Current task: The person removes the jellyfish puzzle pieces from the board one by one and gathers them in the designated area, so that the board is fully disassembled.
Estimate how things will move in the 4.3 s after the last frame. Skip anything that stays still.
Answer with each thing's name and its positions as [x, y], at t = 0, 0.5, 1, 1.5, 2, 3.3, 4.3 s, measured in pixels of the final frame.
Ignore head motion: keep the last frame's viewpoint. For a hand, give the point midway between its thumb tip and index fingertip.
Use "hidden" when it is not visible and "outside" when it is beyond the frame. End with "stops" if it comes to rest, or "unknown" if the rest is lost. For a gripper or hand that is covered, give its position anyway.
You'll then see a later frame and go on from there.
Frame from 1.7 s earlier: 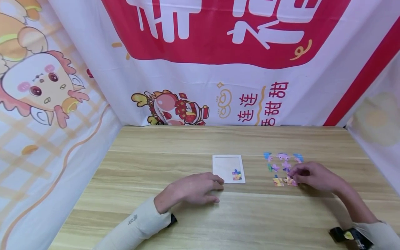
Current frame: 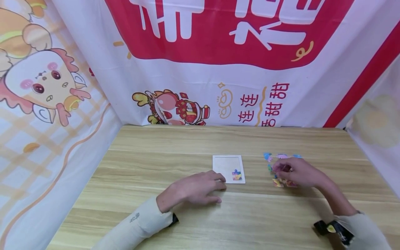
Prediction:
blue, pink and yellow corner puzzle piece: [237, 175] [237, 175] [237, 175] [237, 175] [238, 176] [247, 175] [272, 176]
left hand: [221, 194] [228, 194] stops
right hand: [270, 173] [257, 171] [244, 171] [235, 173] [234, 175] [244, 170] [267, 170]

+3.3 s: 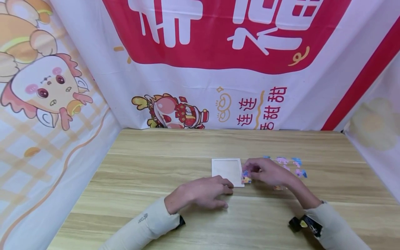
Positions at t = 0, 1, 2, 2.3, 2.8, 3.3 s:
blue, pink and yellow corner puzzle piece: [246, 178] [270, 178] [289, 180] [296, 181] [304, 183] [307, 184]
right hand: [243, 173] [265, 173] [285, 174] [291, 175] [297, 176] [302, 179]

